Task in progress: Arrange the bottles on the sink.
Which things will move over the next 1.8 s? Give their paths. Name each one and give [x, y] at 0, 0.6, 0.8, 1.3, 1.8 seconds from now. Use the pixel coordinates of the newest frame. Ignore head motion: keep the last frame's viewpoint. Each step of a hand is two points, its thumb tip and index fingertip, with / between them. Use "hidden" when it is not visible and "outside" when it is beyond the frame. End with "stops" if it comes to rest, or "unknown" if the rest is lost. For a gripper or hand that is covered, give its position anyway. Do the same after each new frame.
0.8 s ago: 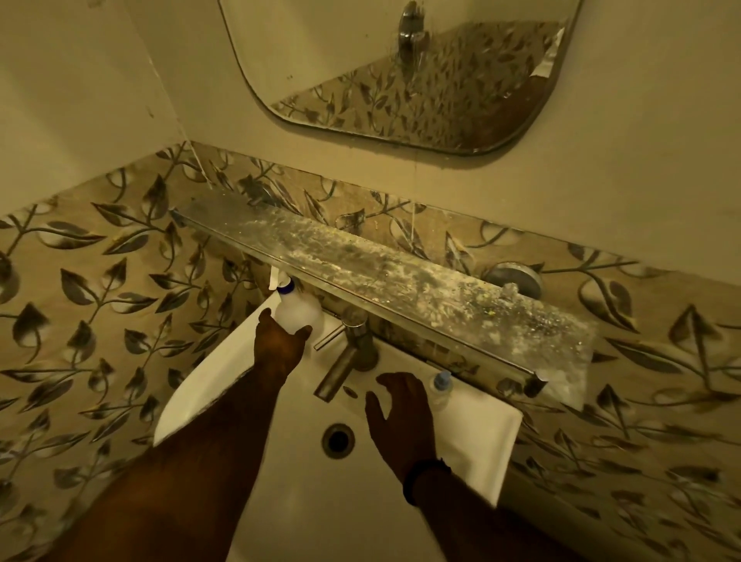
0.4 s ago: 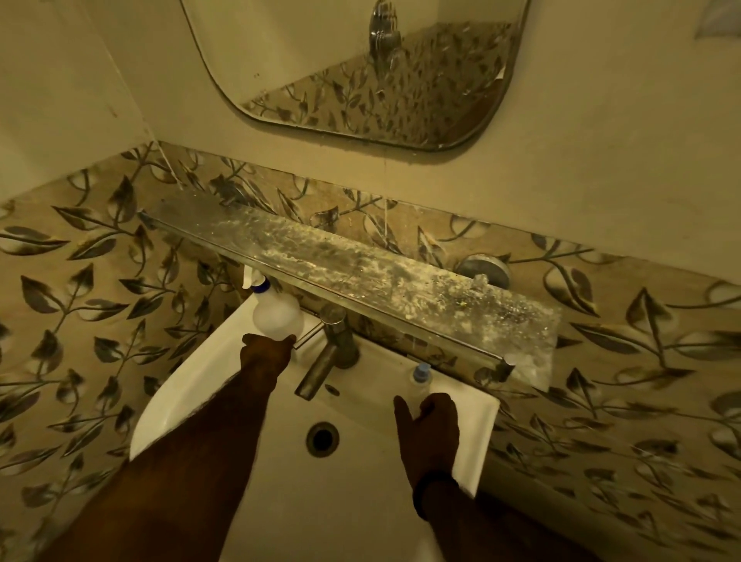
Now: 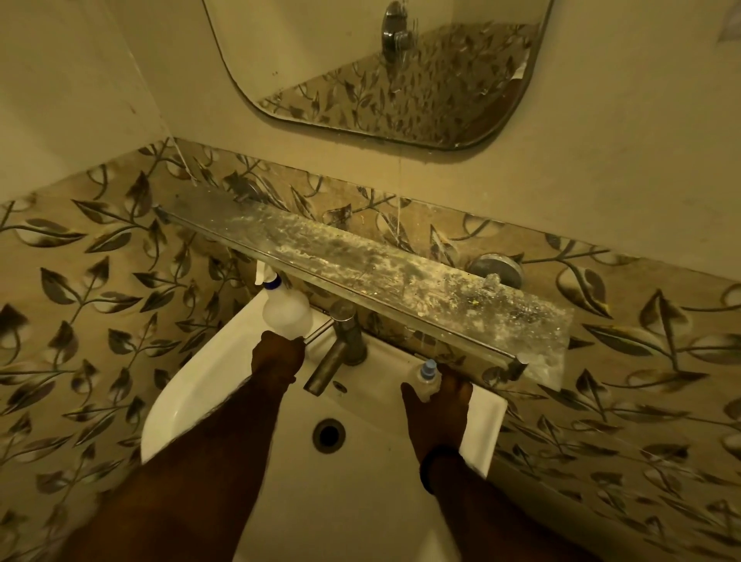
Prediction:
small clear bottle with blue cap: [427, 380] [351, 416] [312, 431] [275, 397] [310, 338]
left hand: [302, 340]/[284, 346] [310, 409]/[312, 385] [302, 455]/[317, 415] [290, 416]/[284, 401] [322, 361]/[313, 344]
right hand: [406, 385]/[441, 367] [336, 425]/[354, 395] [299, 441]/[313, 419] [282, 430]/[291, 409] [339, 419]/[347, 391]

